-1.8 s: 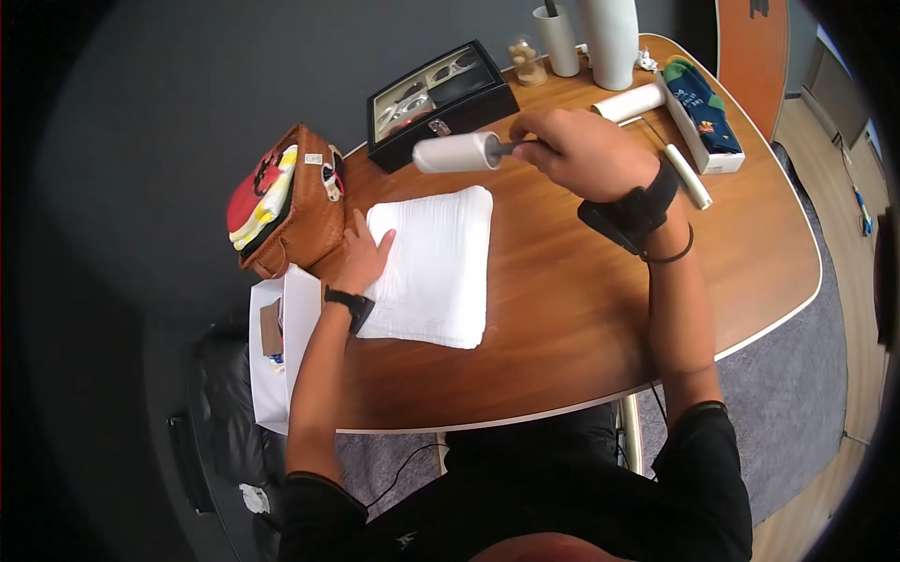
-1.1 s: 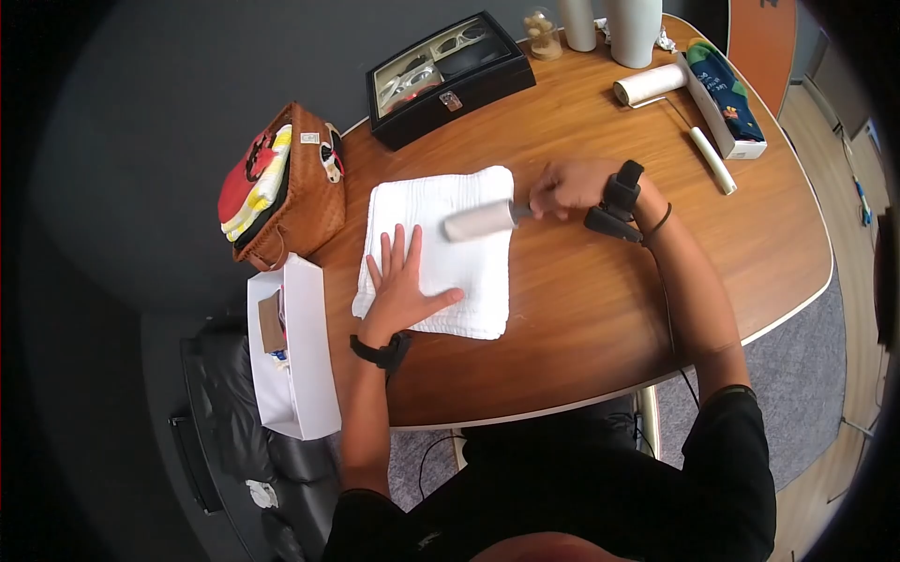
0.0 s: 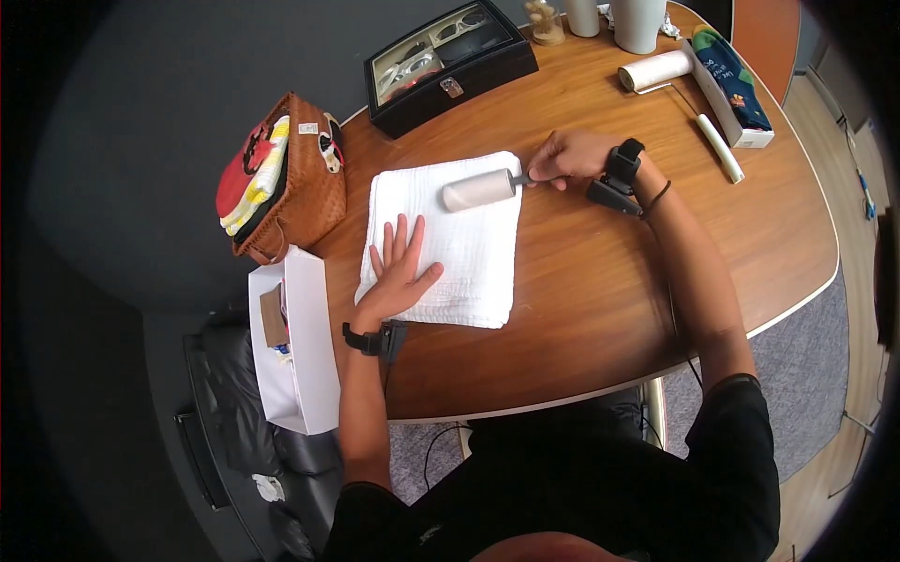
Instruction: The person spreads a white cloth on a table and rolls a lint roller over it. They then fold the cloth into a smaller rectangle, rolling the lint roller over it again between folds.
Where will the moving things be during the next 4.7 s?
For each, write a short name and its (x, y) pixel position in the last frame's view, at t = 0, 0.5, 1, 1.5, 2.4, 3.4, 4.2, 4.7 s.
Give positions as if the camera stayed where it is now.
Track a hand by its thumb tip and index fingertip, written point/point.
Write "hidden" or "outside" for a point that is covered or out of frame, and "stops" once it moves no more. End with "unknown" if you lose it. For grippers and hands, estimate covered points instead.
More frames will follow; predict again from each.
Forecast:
lint roller with gray handle: (496, 185) (501, 241) (485, 117) (460, 149) (506, 223) (493, 226) stops
folded white cloth: (443, 242) (443, 242) (443, 242) (447, 243) (460, 277) (479, 273) stops
right hand: (534, 176)/(535, 184) (536, 223)/(536, 226) (520, 128)/(519, 138) (495, 154)/(493, 149) (534, 199)/(531, 198) outside (698, 525)/(689, 516) (699, 526)/(696, 517)

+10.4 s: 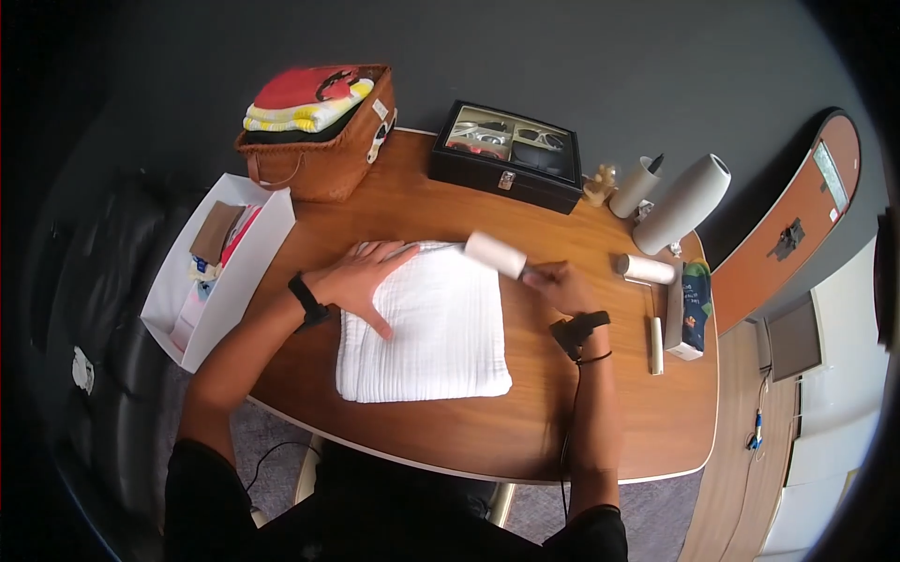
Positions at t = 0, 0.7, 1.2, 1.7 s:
lint roller with gray handle: (510, 263) (524, 260) (537, 279) (514, 285)
folded white cloth: (423, 322) (445, 307) (446, 306) (441, 268)
left hand: (386, 340)/(412, 247) (416, 361)/(361, 297) (439, 297)/(450, 257) (431, 260)/(402, 223)
right hand: (521, 288)/(525, 291) (531, 287)/(532, 287) (557, 294)/(560, 284) (542, 295)/(542, 290)

